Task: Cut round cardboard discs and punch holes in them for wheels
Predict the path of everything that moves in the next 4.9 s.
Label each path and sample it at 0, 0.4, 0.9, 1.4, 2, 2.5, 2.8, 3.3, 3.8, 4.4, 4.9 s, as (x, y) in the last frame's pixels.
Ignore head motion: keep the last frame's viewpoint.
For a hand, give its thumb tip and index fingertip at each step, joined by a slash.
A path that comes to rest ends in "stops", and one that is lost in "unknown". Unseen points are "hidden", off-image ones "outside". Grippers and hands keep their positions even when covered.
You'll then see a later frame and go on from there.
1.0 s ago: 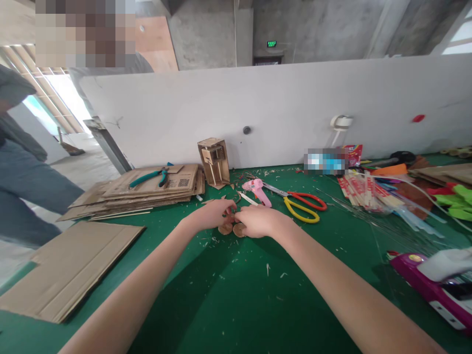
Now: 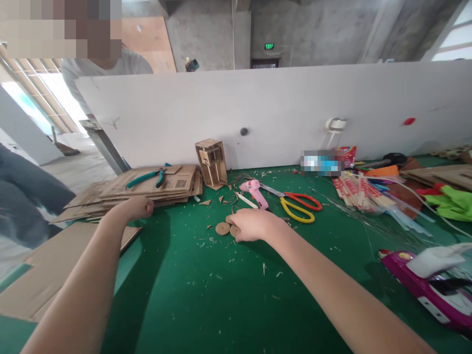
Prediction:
round cardboard disc: (223, 228) (223, 228) (224, 227) (224, 225) (225, 209) (226, 217) stops
round cardboard disc: (231, 219) (231, 218) (234, 221) (236, 223) (238, 231) stops
pink glue gun: (253, 188) (253, 188) (253, 188) (253, 188) (252, 187) (256, 179) (250, 185) (235, 200) stops
left hand: (154, 212)/(149, 213) (196, 185)/(196, 186) (224, 240)/(222, 229) (225, 231)/(220, 224) (227, 213)/(222, 216) (224, 214)/(219, 225) (225, 222)/(223, 218) stops
right hand: (239, 239)/(237, 232) (242, 223)/(234, 221) (233, 223)/(232, 222) (243, 228)/(237, 225) (250, 200)/(261, 201) (257, 189)/(248, 181) (251, 196)/(260, 199) (234, 212)/(248, 212) stops

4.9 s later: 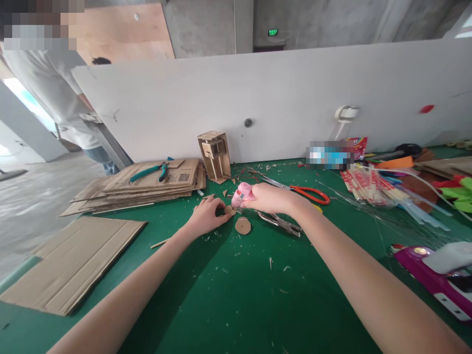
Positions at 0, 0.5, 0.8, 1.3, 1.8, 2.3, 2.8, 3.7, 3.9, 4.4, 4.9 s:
round cardboard disc: (230, 210) (230, 210) (231, 210) (231, 211) (231, 210) (232, 211) (232, 210) (241, 191) (241, 191) (242, 191) (237, 189)
pink glue gun: (243, 194) (243, 195) (241, 195) (239, 195) (240, 196) (244, 194) (241, 195) (257, 173) (256, 169) (263, 177) (266, 179)
left hand: (231, 215)/(224, 210) (227, 216)/(225, 210) (227, 214)/(226, 210) (229, 215)/(224, 210) (229, 215)/(224, 211) (228, 214)/(224, 210) (229, 215)/(224, 211) (218, 211)/(216, 194) (213, 209)/(214, 192) (245, 197)/(241, 182) (233, 186)/(231, 178)
right hand: (241, 206)/(253, 206) (242, 207)/(252, 208) (240, 207)/(251, 209) (238, 206)/(246, 208) (241, 209)/(249, 208) (243, 205)/(254, 208) (241, 204)/(248, 207) (252, 179)/(256, 190) (251, 175)/(253, 183) (260, 184)/(260, 181) (267, 174)/(273, 166)

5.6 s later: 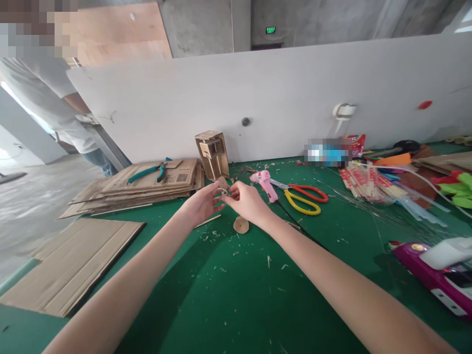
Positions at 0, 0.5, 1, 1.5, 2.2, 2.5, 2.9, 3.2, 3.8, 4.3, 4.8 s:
round cardboard disc: (222, 184) (198, 177) (216, 184) (219, 186) (230, 180) (231, 170) (230, 170) (230, 171) (229, 180) (227, 181) (215, 181)
thin wooden stick: (198, 225) (198, 225) (198, 225) (198, 220) (198, 212) (202, 180) (203, 185) (203, 186) (205, 194) (206, 195) hidden
left hand: (219, 184)/(222, 187) (196, 174)/(199, 177) (211, 183)/(220, 181) (214, 182)/(226, 185) (207, 214)/(208, 213) (207, 190)/(210, 184) (209, 189)/(213, 189) (208, 188)/(212, 190) (212, 196)/(211, 199) (210, 195)/(212, 197) (209, 173)/(227, 196)
right hand: (224, 198)/(228, 194) (238, 197)/(232, 185) (218, 203)/(221, 165) (223, 194)/(219, 168) (229, 188)/(233, 166) (236, 171)/(230, 168) (236, 172)/(230, 169) (235, 173)/(231, 169) (228, 193)/(227, 177) (224, 196)/(222, 175) (216, 198)/(205, 174)

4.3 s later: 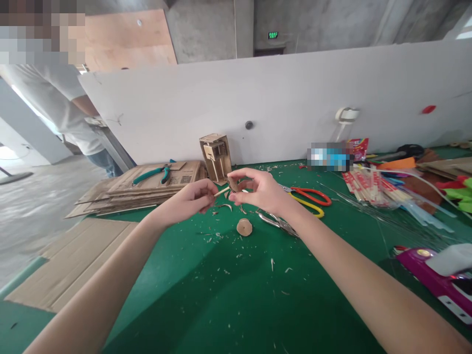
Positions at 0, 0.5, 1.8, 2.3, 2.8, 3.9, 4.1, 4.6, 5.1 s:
round cardboard disc: (234, 184) (227, 184) (221, 185) (218, 187) (218, 188) (216, 190) (215, 187) (214, 186) (220, 189)
round cardboard disc: (245, 227) (245, 227) (245, 227) (245, 227) (245, 227) (245, 227) (244, 227) (243, 216) (243, 204)
thin wooden stick: (214, 197) hidden hidden hidden hidden (213, 207) stops
left hand: (215, 197)/(217, 199) (216, 176)/(233, 198) (210, 179)/(231, 186) (207, 180)/(220, 188) (210, 182)/(222, 187) (210, 182)/(213, 198) (204, 179)/(211, 197) (204, 185)/(213, 195) (223, 195)/(223, 202)
right hand: (230, 198)/(227, 178) (223, 200)/(213, 176) (226, 182)/(227, 182) (224, 183)/(224, 187) (224, 186)/(223, 188) (230, 188)/(226, 198) (243, 234)/(243, 225) (232, 235)/(232, 220) (242, 213)/(237, 211)

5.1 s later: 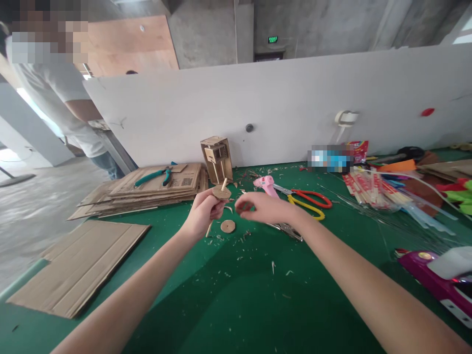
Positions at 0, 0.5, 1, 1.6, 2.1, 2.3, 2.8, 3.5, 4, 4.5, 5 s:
round cardboard disc: (221, 192) (227, 197) (230, 196) (233, 196) (229, 196) (227, 197) (226, 198) (227, 204) (232, 215) (224, 213) (223, 214)
round cardboard disc: (244, 206) (234, 185) (234, 183) (239, 185) (233, 186) (230, 187) (229, 187) (231, 195) (237, 209) (225, 213) (223, 213)
thin wooden stick: (217, 206) (221, 206) (222, 209) (227, 205) (221, 211) (218, 213) (217, 215) (217, 220) (218, 227) (213, 225) (214, 230)
left hand: (224, 197)/(224, 204) (229, 201)/(230, 209) (232, 197)/(236, 205) (233, 198)/(237, 207) (232, 199)/(230, 209) (228, 201)/(225, 210) (227, 202)/(228, 210) (228, 207)/(228, 218) (232, 218)/(231, 226) (227, 216)/(219, 223) (226, 217)/(222, 229)
right hand: (243, 215)/(238, 213) (239, 186)/(233, 183) (239, 182)/(233, 184) (240, 184)/(237, 190) (239, 189)/(232, 189) (237, 190)/(229, 190) (235, 190)/(228, 195) (237, 190)/(233, 193) (240, 204)/(240, 212) (231, 207)/(227, 214) (228, 207)/(228, 210)

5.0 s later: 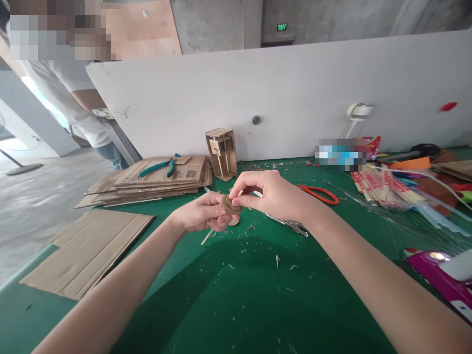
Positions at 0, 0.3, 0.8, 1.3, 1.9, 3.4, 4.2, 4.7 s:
round cardboard disc: (230, 206) (227, 200) (230, 176) (234, 173) (233, 176) (233, 176) (233, 173) (230, 171)
round cardboard disc: (232, 204) (230, 199) (231, 179) (234, 176) (233, 179) (233, 178) (233, 176) (230, 174)
thin wooden stick: (220, 221) (220, 210) (230, 178) (235, 156) (232, 179) (231, 167) (231, 170) (231, 177)
left hand: (233, 209)/(228, 221) (231, 205)/(229, 214) (230, 181)/(238, 182) (226, 180)/(234, 173) (231, 177)/(234, 182) (229, 185)/(236, 180) (232, 181)/(240, 175) (232, 178)/(240, 172)
right hand: (235, 199)/(235, 202) (234, 195)/(237, 196) (235, 183)/(232, 182) (243, 178)/(237, 178) (234, 181)/(235, 178) (240, 179)/(238, 183) (237, 176)/(234, 177) (236, 177)/(232, 175)

